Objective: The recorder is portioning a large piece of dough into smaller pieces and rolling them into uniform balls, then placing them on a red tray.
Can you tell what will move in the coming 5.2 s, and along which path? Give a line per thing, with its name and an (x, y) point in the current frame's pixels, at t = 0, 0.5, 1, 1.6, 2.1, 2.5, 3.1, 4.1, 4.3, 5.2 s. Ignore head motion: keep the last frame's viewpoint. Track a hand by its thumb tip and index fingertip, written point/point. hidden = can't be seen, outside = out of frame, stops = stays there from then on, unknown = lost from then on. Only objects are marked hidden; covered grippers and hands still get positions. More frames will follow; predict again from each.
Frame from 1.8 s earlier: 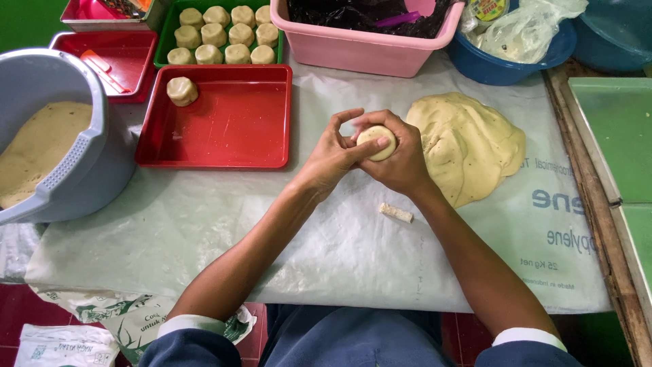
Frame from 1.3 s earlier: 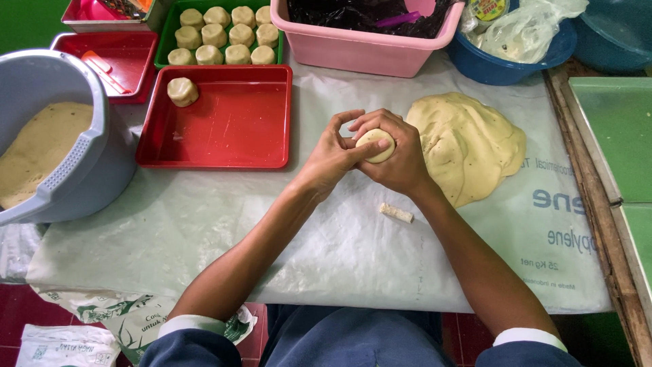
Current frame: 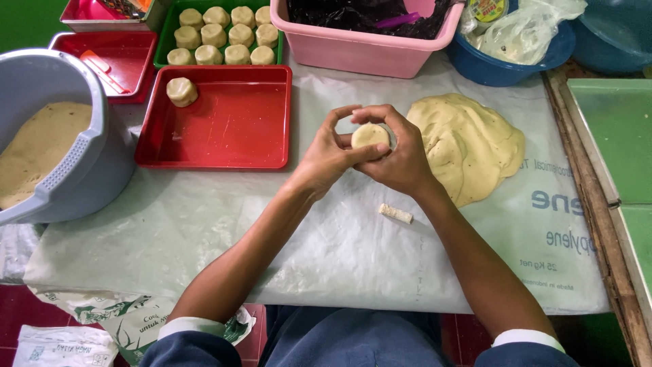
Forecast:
round dough ball: (370, 139) (362, 134) (375, 108) (218, 71) (187, 74) (186, 78) (193, 74) stops
left hand: (381, 149)/(355, 106) (360, 122)/(341, 111) (339, 123)/(340, 130) (355, 174)/(363, 171) (361, 190)/(355, 193) (358, 186)/(354, 192) (352, 184)/(357, 178) (367, 172)/(370, 168) (406, 162)/(391, 135) (455, 193)/(475, 174)
right hand: (348, 150)/(355, 118) (352, 145)/(353, 118) (369, 128)/(372, 89) (228, 95)/(222, 68) (201, 84)/(195, 64) (205, 85)/(195, 52) (271, 92)/(272, 88) (407, 87)/(405, 77) (405, 108)/(400, 99) (463, 69)/(449, 73)

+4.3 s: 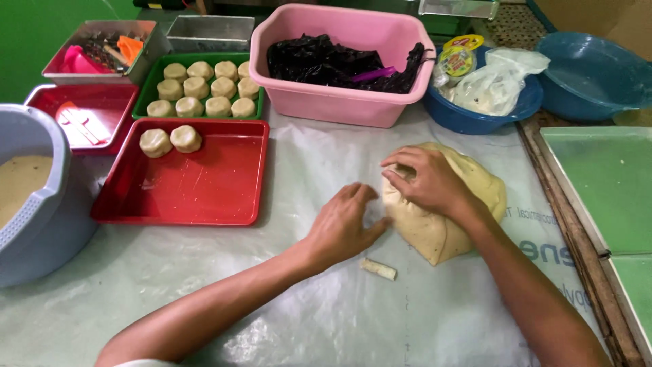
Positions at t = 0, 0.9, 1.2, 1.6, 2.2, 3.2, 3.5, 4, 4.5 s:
left hand: (389, 226)/(374, 199) (440, 254)/(458, 235) (449, 235)/(451, 217) (439, 208)/(435, 204) (427, 239)/(431, 190) (423, 190)/(407, 158) (419, 200)/(396, 146) (424, 216)/(406, 155) (423, 208)/(406, 155)
right hand: (387, 173)/(382, 165) (439, 138)/(426, 140) (438, 166)/(433, 156) (431, 250)/(445, 210) (434, 229)/(441, 208) (417, 211)/(416, 165) (411, 211)/(410, 176) (416, 198)/(406, 185) (423, 179)/(405, 174)

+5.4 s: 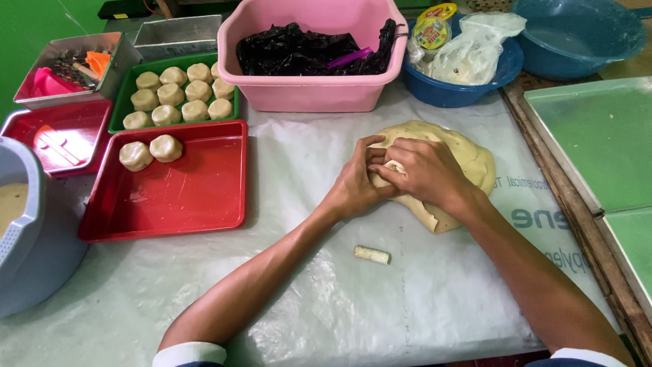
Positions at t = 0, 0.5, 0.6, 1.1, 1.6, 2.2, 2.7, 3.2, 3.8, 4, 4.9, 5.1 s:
small dough piece: hidden hidden hidden (417, 151) (426, 147) (435, 149) (447, 130) (441, 121) (446, 136) stops
left hand: (402, 193)/(384, 139) (409, 191)/(394, 159) (411, 191)/(399, 163) (427, 193)/(402, 174) (419, 189)/(406, 181) (413, 195)/(410, 182) (411, 172)/(401, 192) (416, 181)/(419, 174) (417, 189)/(413, 186) (416, 190)/(412, 185) (422, 188)/(427, 157) (423, 198)/(423, 159)
right hand: (375, 169)/(391, 164) (379, 145)/(405, 161) (381, 143)/(408, 162) (389, 131)/(414, 161) (401, 127)/(419, 154) (419, 114)/(426, 139) (462, 96)/(451, 112) (463, 98)/(451, 100) (445, 98)/(445, 131) (446, 104)/(431, 114) (447, 97)/(433, 125) (445, 100)/(439, 123)

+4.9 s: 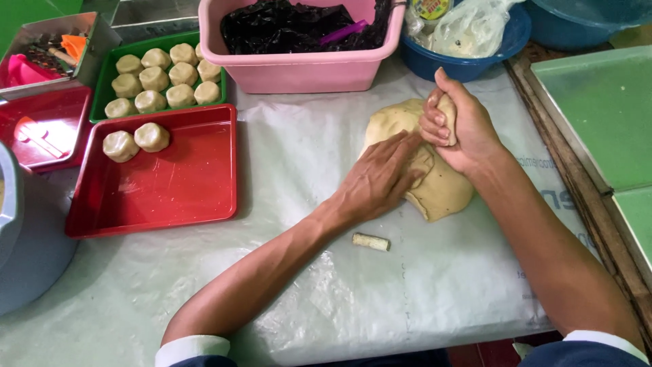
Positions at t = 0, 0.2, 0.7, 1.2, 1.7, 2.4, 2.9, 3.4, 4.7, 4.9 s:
small dough piece: (446, 117) (447, 117) (450, 116) (444, 129) (440, 126) (440, 115) (426, 139) (422, 135) (440, 131) (436, 131)
left hand: (418, 170)/(423, 137) (420, 181)/(420, 139) (428, 197)/(415, 186) (418, 183)/(425, 160) (416, 179)/(417, 171) (407, 176)/(408, 164) (396, 154)/(393, 127) (393, 148)/(398, 137) (417, 181)/(416, 154) (412, 174)/(407, 144)
right hand: (445, 70)/(430, 101) (443, 74)/(437, 99) (447, 77)/(437, 99) (434, 74)/(442, 118) (424, 86)/(432, 117) (415, 113)/(411, 106) (397, 169)/(395, 148) (404, 153)/(405, 146) (427, 97)/(429, 130) (417, 104)/(431, 135)

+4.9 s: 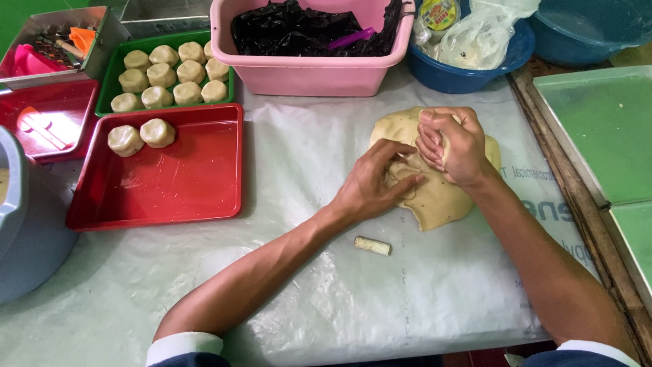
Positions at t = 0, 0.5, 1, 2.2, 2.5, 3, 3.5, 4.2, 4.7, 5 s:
small dough piece: (444, 141) (400, 126) (301, 147) (303, 155) (310, 145) (313, 151) (290, 138) (292, 136) (308, 132) (311, 139)
left hand: (419, 181)/(415, 151) (376, 122)/(369, 114) (312, 124)/(317, 113) (276, 115)/(316, 122) (282, 118)/(315, 117) (303, 121)/(321, 113) (314, 117)/(315, 123) (296, 121)/(300, 120) (307, 122)/(298, 115) (309, 122)/(293, 115)
right hand: (427, 113)/(439, 144) (405, 117)/(394, 114) (299, 152)/(302, 136) (297, 169)/(288, 133) (303, 142)/(290, 121) (310, 130)/(304, 143) (308, 136)/(301, 99) (304, 159)/(291, 114) (302, 144)/(304, 97) (295, 144)/(300, 101)

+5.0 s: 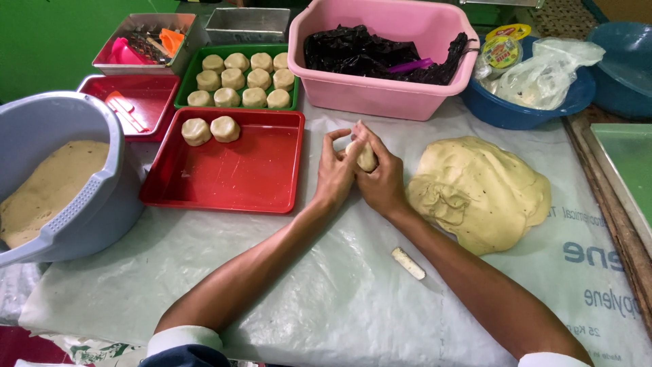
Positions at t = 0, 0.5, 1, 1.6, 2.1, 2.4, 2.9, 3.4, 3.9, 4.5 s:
small dough piece: (363, 155) (359, 150) (352, 148) (352, 144) (346, 141) (357, 146) (353, 150) (358, 151) (379, 159) (372, 160)
left hand: (364, 140)/(346, 132) (367, 143)/(361, 140) (357, 134)/(358, 148) (374, 141)/(361, 150) (358, 143)/(354, 127) (360, 151)/(366, 128) (363, 144)/(361, 129) (365, 142)/(360, 131) (382, 166)/(381, 124) (351, 139)/(353, 126)
right hand: (347, 158)/(359, 120) (349, 156)/(347, 132) (354, 174)/(358, 122) (355, 155)/(354, 133) (358, 161)/(357, 119) (349, 149)/(360, 120) (367, 153)/(365, 115) (375, 145)/(361, 122) (384, 135)/(375, 118) (360, 141)/(354, 165)

